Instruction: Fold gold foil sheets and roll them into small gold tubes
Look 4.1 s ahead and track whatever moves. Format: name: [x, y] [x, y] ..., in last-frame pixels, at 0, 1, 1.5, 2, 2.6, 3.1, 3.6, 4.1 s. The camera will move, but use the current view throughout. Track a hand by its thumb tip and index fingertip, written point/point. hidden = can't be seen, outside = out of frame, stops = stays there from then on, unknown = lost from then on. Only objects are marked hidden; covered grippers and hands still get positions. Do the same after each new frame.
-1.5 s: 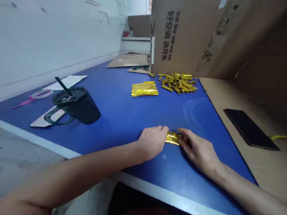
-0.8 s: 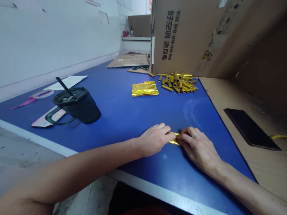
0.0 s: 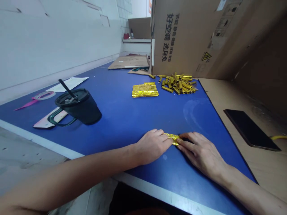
small gold foil sheet: [173, 140] [172, 141] [171, 140] [169, 141] [173, 147] [171, 147] [170, 147] [173, 147]
left hand: [168, 145]/[170, 143] [167, 146]/[170, 143] [164, 145]/[163, 147] [167, 130]/[166, 124] [167, 138]/[167, 139] [165, 141]/[168, 139] [165, 144]/[168, 140] [166, 154]/[164, 150]
right hand: [180, 146]/[176, 142] [179, 145]/[174, 140] [182, 149]/[178, 149] [177, 153]/[174, 153] [181, 142]/[176, 134] [180, 144]/[175, 143] [176, 152]/[176, 146] [178, 158]/[178, 152]

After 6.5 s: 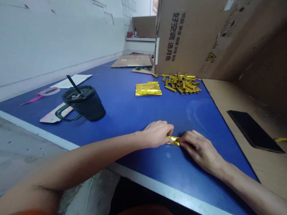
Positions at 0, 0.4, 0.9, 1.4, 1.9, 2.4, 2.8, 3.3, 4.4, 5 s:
left hand: [170, 139]/[169, 136] [170, 137]/[169, 139] [174, 137]/[173, 138] [173, 141]/[171, 143] [169, 139]/[170, 141] [173, 145]/[169, 143] [171, 144]/[169, 143] [171, 143]/[168, 147] [173, 145]/[173, 141] [173, 147]/[171, 149]
right hand: [182, 142]/[179, 145] [182, 143]/[180, 147] [184, 142]/[181, 143] [184, 142]/[182, 145] [185, 142]/[182, 145] [185, 144]/[183, 145] [184, 148]/[182, 152] [187, 143]/[182, 146] [185, 138]/[181, 135] [186, 144]/[186, 147]

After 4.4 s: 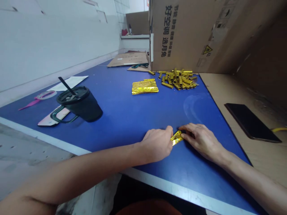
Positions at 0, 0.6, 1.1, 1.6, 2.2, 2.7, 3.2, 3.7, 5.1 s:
small gold foil sheet: [176, 138] [176, 138] [172, 139] [172, 139] [171, 139] [172, 141] [171, 140] [171, 140] [188, 121]
left hand: [170, 141]/[170, 137] [170, 143]/[168, 145] [173, 158]/[172, 140] [172, 157]/[173, 140] [164, 145]/[164, 134] [166, 138]/[163, 142] [166, 137]/[166, 133] [166, 137]/[167, 138] [184, 115]/[183, 117]
right hand: [182, 133]/[179, 130] [183, 139]/[184, 142] [184, 144]/[176, 142] [180, 147]/[173, 143] [180, 148]/[174, 144] [180, 148]/[173, 144] [182, 147]/[174, 145] [183, 147]/[179, 150] [198, 126]/[196, 130]

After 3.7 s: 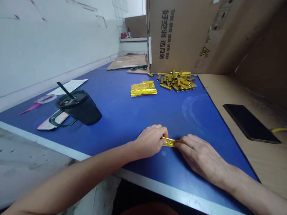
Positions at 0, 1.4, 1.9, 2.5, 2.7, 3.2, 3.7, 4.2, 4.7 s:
small gold foil sheet: [169, 142] [185, 123] [185, 129] [184, 131] [183, 132] [180, 133] [184, 130] [180, 129] [178, 130]
left hand: [164, 139]/[166, 140] [181, 117]/[181, 119] [176, 129]/[175, 121] [177, 128]/[178, 126] [178, 125]/[179, 125] [174, 128]/[177, 126] [178, 133]/[178, 131] [177, 134]/[179, 134] [179, 136]/[181, 136]
right hand: [182, 149]/[178, 152] [196, 129]/[194, 132] [194, 126]/[194, 124] [193, 126]/[187, 125] [191, 128]/[185, 127] [191, 127]/[184, 125] [187, 131]/[189, 139] [183, 131]/[189, 142] [183, 134]/[190, 145]

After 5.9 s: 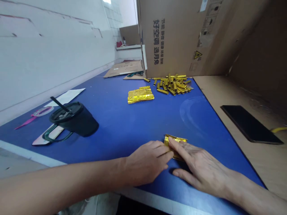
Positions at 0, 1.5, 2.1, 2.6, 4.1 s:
left hand: [168, 168]/[172, 157] [173, 162]/[176, 159] [178, 162]/[178, 158] [178, 160]/[178, 156] [176, 162]/[172, 161]
right hand: [177, 170]/[169, 139] [179, 165]/[168, 144] [178, 164]/[167, 142] [179, 164]/[168, 139] [181, 165]/[169, 141]

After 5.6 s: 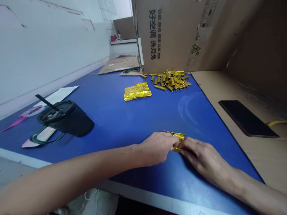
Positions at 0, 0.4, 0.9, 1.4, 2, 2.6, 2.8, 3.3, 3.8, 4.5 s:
left hand: [173, 147]/[175, 149] [172, 147]/[171, 147] [171, 145]/[169, 147] [170, 149]/[171, 151] [165, 142]/[168, 142] [166, 142]/[166, 144] [165, 142]/[165, 143] [165, 153]/[164, 150] [166, 158]/[167, 151] [168, 144]/[169, 142]
right hand: [182, 148]/[179, 153] [181, 147]/[180, 154] [178, 150]/[177, 150] [177, 148]/[175, 154] [177, 145]/[175, 148] [178, 144]/[177, 149] [178, 144]/[177, 149] [181, 151]/[177, 152] [181, 152]/[179, 154] [180, 151]/[173, 147]

